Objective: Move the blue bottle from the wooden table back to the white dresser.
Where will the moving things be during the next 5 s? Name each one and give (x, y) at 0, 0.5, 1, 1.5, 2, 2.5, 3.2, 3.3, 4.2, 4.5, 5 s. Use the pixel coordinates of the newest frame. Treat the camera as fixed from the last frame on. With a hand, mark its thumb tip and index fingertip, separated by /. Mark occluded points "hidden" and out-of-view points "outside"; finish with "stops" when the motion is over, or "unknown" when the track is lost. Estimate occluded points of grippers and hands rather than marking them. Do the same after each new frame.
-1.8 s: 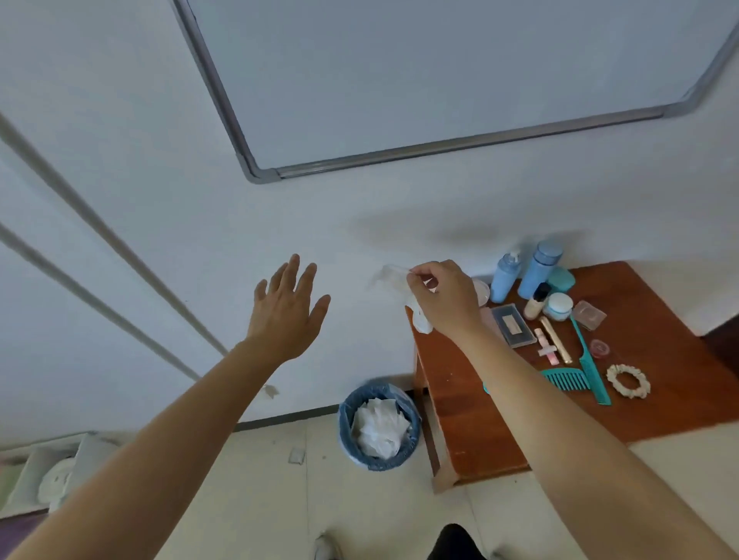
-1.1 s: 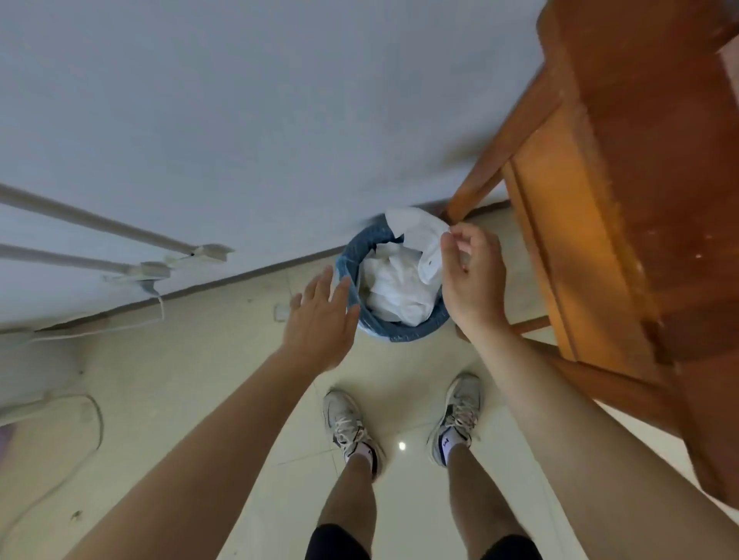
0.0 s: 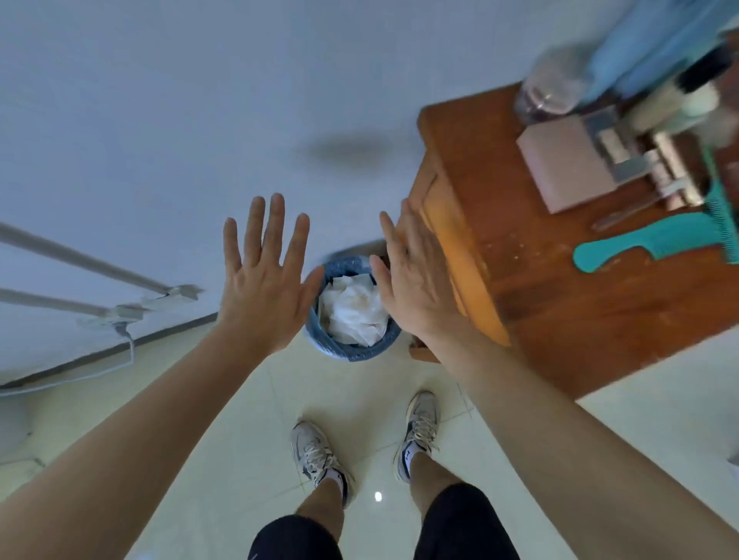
blue pump bottle: (618, 52) (618, 52) (618, 52) (618, 52) (618, 52) (654, 19) outside outside hidden hidden hidden
blue bottle with flat cap: (676, 44) (676, 44) (676, 44) (676, 44) (676, 44) outside outside hidden hidden hidden hidden

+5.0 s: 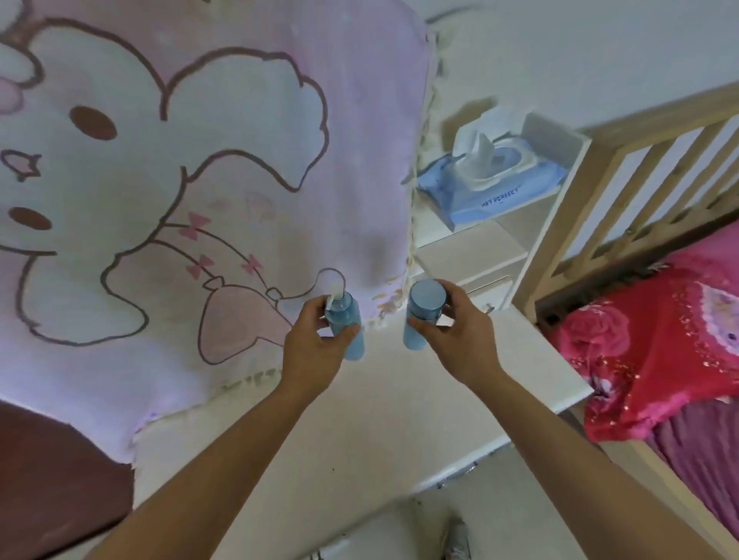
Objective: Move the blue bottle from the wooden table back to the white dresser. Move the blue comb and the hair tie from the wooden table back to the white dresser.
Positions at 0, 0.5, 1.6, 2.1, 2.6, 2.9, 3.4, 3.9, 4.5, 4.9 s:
blue pump bottle: (344, 322) (349, 317) (363, 323) stops
blue bottle with flat cap: (424, 312) (399, 306) (390, 311) stops
left hand: (356, 326)/(340, 297) (359, 320)/(342, 304) (334, 331)/(324, 314) outside unknown
right hand: (409, 320)/(431, 283) (390, 311)/(397, 285) (393, 292)/(387, 269) (109, 492)/(69, 439) unknown

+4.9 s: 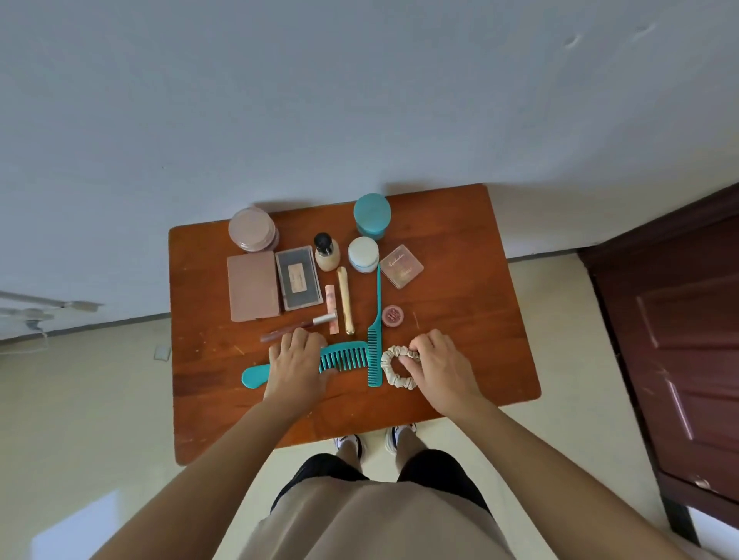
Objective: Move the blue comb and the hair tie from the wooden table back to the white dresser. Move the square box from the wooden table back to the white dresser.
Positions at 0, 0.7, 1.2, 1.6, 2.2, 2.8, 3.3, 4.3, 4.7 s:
teal wide-tooth comb: (323, 360) (469, 177) hidden hidden hidden outside outside outside outside
cream scrunchie hair tie: (400, 366) (634, 299) hidden hidden hidden hidden outside outside outside
left hand: (336, 365)/(327, 339) (463, 201)/(459, 172) unknown
right hand: (403, 356)/(414, 352) (652, 287)/(645, 280) unknown

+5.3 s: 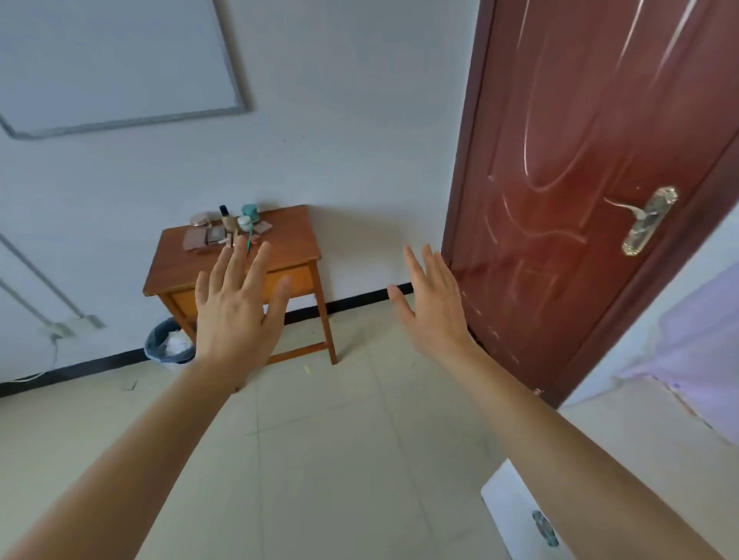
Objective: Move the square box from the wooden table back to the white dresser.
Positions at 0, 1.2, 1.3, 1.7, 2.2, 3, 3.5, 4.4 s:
flat pink box: (194, 238) (194, 238) (194, 238) (194, 238) (194, 238) (176, 234) (175, 203) (311, 186)
dark gray box with clear lid: (216, 234) (216, 234) (216, 234) (216, 234) (216, 234) (208, 230) (222, 210) (341, 225)
left hand: (285, 277)/(268, 242) (191, 190)/(180, 179) (186, 192)/(176, 182) (188, 221)/(188, 211) (188, 246)/(193, 237) (183, 243)/(172, 234) (181, 215)/(171, 203) (304, 205)/(311, 183)
right hand: (393, 285)/(410, 247) (236, 189)/(235, 172) (233, 191)/(233, 176) (220, 214)/(220, 209) (205, 238)/(209, 232) (202, 237)/(205, 223) (214, 217)/(220, 202) (324, 235)/(345, 221)

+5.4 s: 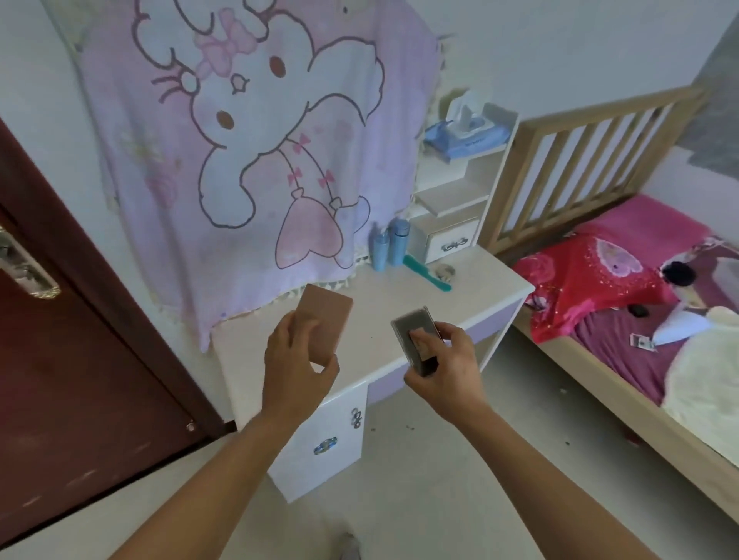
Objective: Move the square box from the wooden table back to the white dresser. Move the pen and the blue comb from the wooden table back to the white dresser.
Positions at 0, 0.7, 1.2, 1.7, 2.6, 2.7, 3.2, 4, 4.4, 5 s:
flat pink box: (322, 323) (390, 267) (385, 288) stops
dark gray box with clear lid: (418, 339) (447, 272) (419, 286) (405, 276) stops
left hand: (333, 357)/(317, 323) (400, 283)/(386, 269) (401, 299)/(385, 290) (397, 289)/(384, 283) (323, 311)/(285, 315) (301, 341)/(251, 350) unknown
right hand: (411, 372)/(415, 331) (446, 283)/(445, 266) (426, 292)/(418, 287) (408, 277)/(404, 273) (347, 278)/(328, 261) (317, 288)/(294, 263) unknown

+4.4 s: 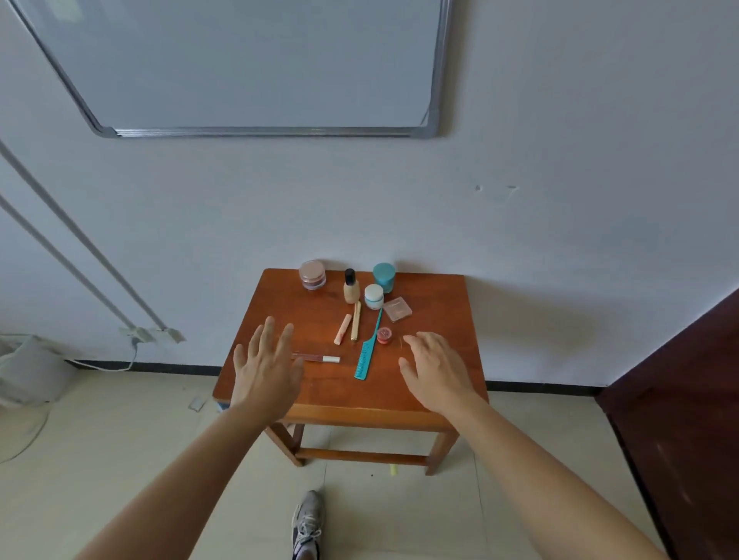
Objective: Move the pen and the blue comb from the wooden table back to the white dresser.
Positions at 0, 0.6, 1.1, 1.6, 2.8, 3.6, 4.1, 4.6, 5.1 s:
reddish-brown pen with silver cap: (315, 358) (315, 358) (327, 328) (428, 210) hidden hidden hidden hidden hidden
teal rat-tail comb: (368, 348) (368, 348) (373, 339) (521, 269) hidden hidden hidden hidden hidden
left hand: (304, 351)/(290, 318) (325, 342)/(328, 335) (320, 334)/(330, 323) (421, 222)/(427, 212) unknown
right hand: (400, 354)/(406, 330) (356, 346)/(380, 350) (363, 351)/(375, 346) (482, 280)/(499, 271) unknown

